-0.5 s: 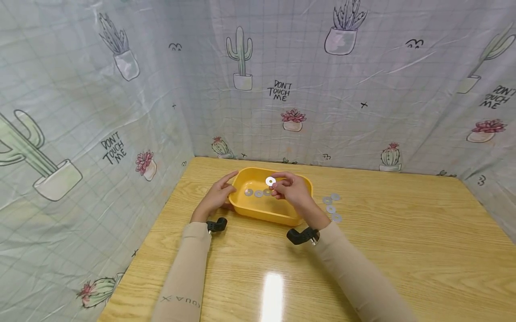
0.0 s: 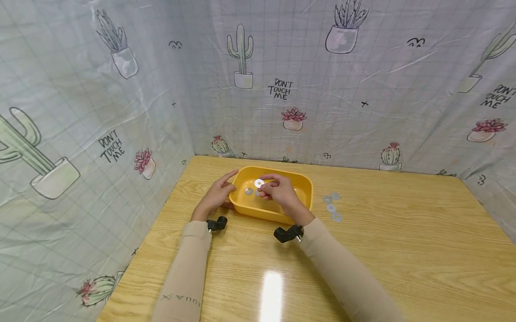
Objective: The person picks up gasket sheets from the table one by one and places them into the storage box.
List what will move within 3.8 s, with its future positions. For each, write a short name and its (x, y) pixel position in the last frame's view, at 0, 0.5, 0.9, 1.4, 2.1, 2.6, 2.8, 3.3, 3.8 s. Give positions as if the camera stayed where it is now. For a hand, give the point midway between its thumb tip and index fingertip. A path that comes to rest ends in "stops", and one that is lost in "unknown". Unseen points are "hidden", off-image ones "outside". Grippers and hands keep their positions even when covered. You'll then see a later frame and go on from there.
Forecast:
silver metal gasket washer: (260, 183) (252, 184) (250, 185) (249, 191) (249, 198) stops
right hand: (259, 183) (251, 183) (249, 184) (248, 190) (248, 196) (249, 197) (250, 196) (264, 175) (325, 176)

